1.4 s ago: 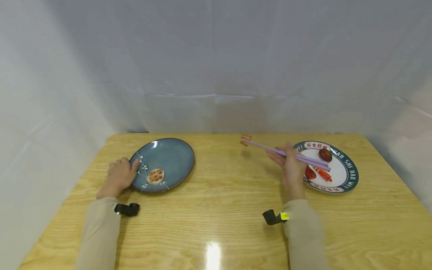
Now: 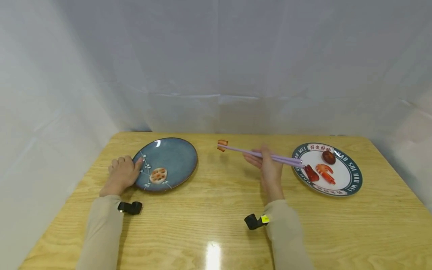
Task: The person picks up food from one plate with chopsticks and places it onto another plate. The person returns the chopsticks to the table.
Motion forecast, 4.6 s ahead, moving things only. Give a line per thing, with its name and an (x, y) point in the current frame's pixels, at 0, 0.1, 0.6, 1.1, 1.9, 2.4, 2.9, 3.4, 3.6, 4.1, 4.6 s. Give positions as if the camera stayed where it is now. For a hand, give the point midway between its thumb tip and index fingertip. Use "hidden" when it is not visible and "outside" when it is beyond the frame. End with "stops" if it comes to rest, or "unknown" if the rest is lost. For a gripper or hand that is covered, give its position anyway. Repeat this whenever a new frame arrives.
pair of purple chopsticks: (262, 155) (261, 155) (249, 157) (240, 157) (225, 162) (220, 166) (216, 169) (216, 168) (217, 168) stops
striped pork belly piece: (222, 145) (220, 145) (210, 150) (201, 151) (187, 159) (182, 166) (180, 169) stops
right hand: (251, 146) (249, 146) (238, 147) (230, 148) (214, 152) (208, 157) (204, 161) (204, 161) (204, 161) (205, 160) (206, 158)

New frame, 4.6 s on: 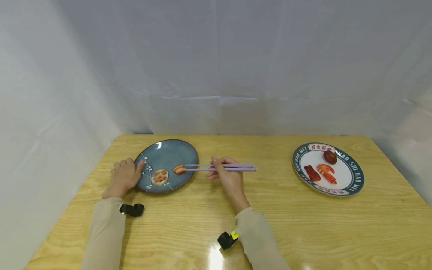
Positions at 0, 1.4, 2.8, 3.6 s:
pair of purple chopsticks: (220, 168) (230, 163) (288, 165) (349, 178)
right hand: (207, 160) (217, 155) (274, 153) (326, 163)

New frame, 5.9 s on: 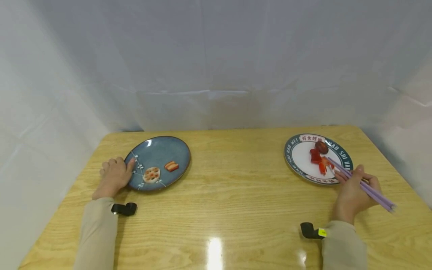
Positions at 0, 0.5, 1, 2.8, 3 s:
pair of purple chopsticks: (355, 180) (356, 181) (352, 181) (346, 182) hidden
dark red meat strip: (315, 156) (315, 156) (306, 155) (303, 149) hidden
right hand: (350, 166) (344, 166) (343, 166) (339, 169) unknown

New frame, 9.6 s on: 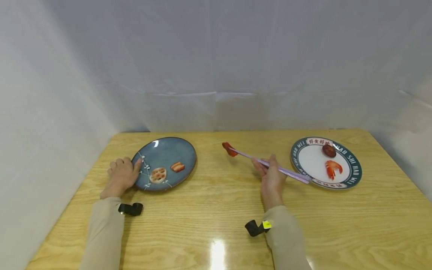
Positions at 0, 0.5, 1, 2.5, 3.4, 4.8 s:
pair of purple chopsticks: (269, 165) (264, 164) (258, 164) (221, 162) (200, 158) (210, 157)
dark red meat strip: (229, 149) (225, 150) (219, 151) (184, 156) (166, 154) (172, 155)
right hand: (261, 155) (257, 154) (251, 155) (215, 153) (195, 150) (203, 149)

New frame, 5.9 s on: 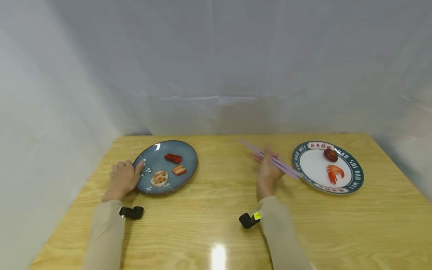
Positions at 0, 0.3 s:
pair of purple chopsticks: (271, 159) (280, 163)
right hand: (260, 149) (269, 152)

